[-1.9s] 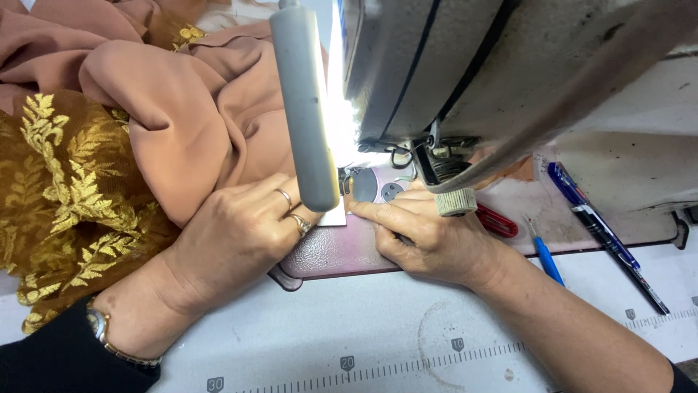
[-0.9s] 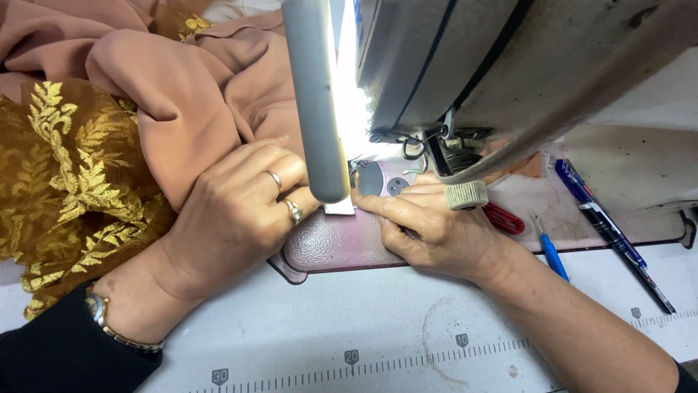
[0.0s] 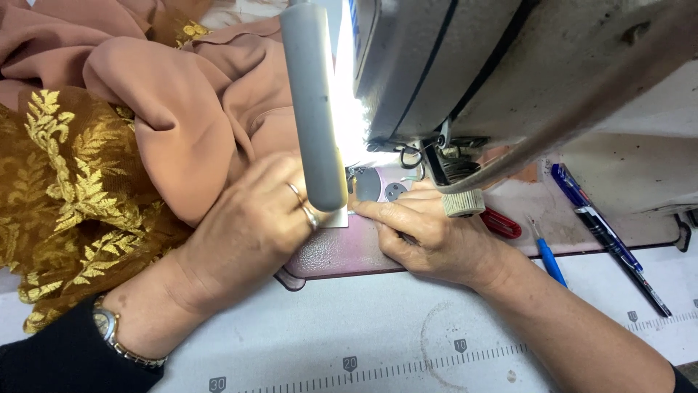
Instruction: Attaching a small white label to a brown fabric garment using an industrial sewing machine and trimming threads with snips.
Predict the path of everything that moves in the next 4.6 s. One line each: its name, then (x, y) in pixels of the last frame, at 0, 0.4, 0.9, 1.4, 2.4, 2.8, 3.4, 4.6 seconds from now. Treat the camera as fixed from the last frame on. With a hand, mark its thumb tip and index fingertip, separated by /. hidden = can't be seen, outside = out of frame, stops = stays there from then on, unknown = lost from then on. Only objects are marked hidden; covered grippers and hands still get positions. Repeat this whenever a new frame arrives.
brown garment with gold lace: (188, 129) (190, 127) (189, 126) (182, 126) (173, 133) (184, 119) (201, 158) (192, 124)
white paper label strip: (337, 218) (343, 217) hidden hidden hidden hidden (348, 276) (495, 316)
left hand: (334, 211)/(340, 194) (329, 221)/(344, 208) (308, 211)/(306, 225) (306, 187)/(299, 216) (325, 209)/(332, 178) (307, 198)/(308, 191) (270, 272)/(299, 271) (320, 190)/(319, 170)
right hand: (385, 216)/(348, 200) (385, 216)/(350, 201) (383, 206)/(358, 190) (383, 210)/(361, 190) outside outside outside outside

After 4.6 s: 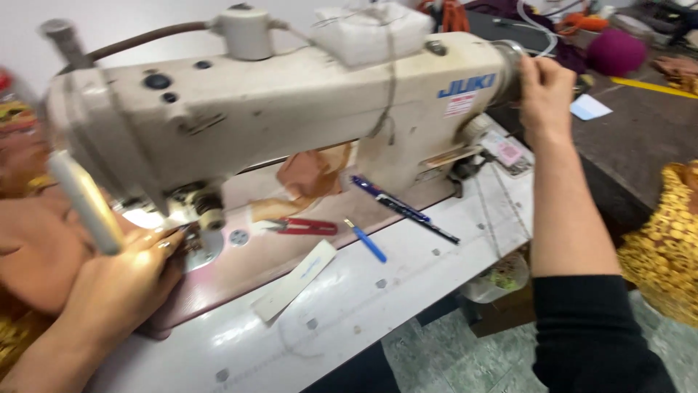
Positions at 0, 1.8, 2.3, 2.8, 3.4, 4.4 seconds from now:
brown garment with gold lace: (38, 246) (3, 313) outside outside outside outside
red thread snips: (301, 226) (301, 226) (275, 227) (201, 295) (177, 313) (112, 358)
left hand: (181, 259)/(179, 244) (110, 352)/(111, 375) (143, 350)/(162, 346) (155, 339)/(161, 333) (152, 348)/(161, 333) outside/(11, 364)
right hand: (522, 57)/(523, 81) (472, 154)/(468, 137) (289, 235)/(263, 218) (201, 292)/(181, 296) (167, 302)/(174, 328) outside

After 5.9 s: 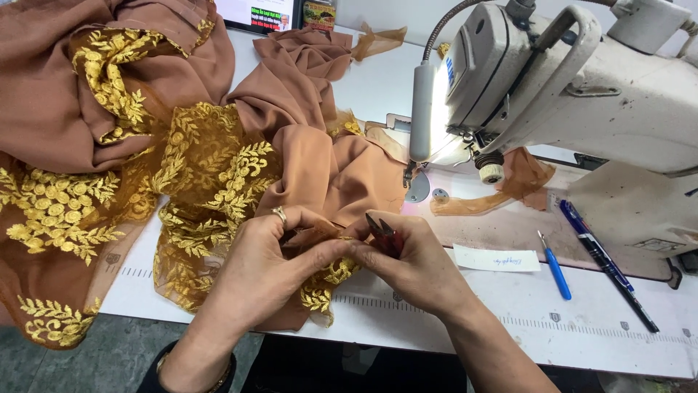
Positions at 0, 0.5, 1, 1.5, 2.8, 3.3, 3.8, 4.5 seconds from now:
brown garment with gold lace: (300, 180) (300, 177) (300, 175) (278, 179) hidden (251, 202) stops
red thread snips: (386, 236) (395, 235) (455, 248) (488, 224) (531, 233) stops
sheer tan fabric scrap: (469, 204) (469, 204) (469, 204) (469, 204) (469, 204) (469, 204) (469, 204) (509, 201)
left hand: (348, 247)/(341, 240) (344, 234)/(349, 235) (334, 229)/(340, 232) (362, 256)/(361, 196) unknown
right hand: (344, 249)/(347, 252) (350, 249)/(354, 247) (425, 248)/(428, 238) (470, 232)/(479, 206) (439, 217)/(424, 209) (597, 200)/(579, 210) (657, 242)/(640, 250) (561, 224)/(546, 213)

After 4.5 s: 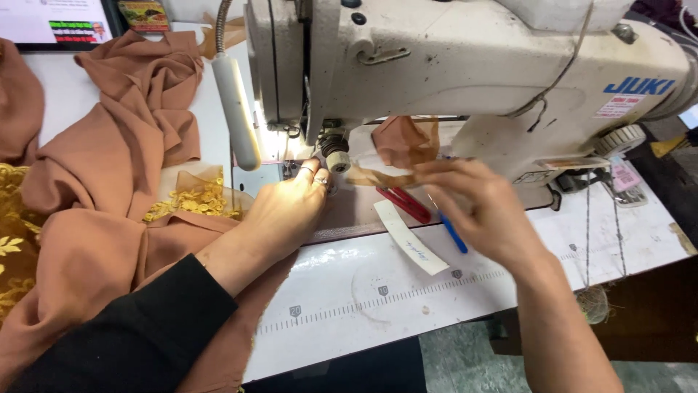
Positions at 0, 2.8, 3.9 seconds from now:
brown garment with gold lace: (98, 251) (98, 251) (96, 310)
left hand: (316, 195)/(319, 185) (311, 250)/(315, 259) outside
right hand: (430, 190)/(416, 182) (656, 93)/(645, 80) (198, 324)/(183, 295)

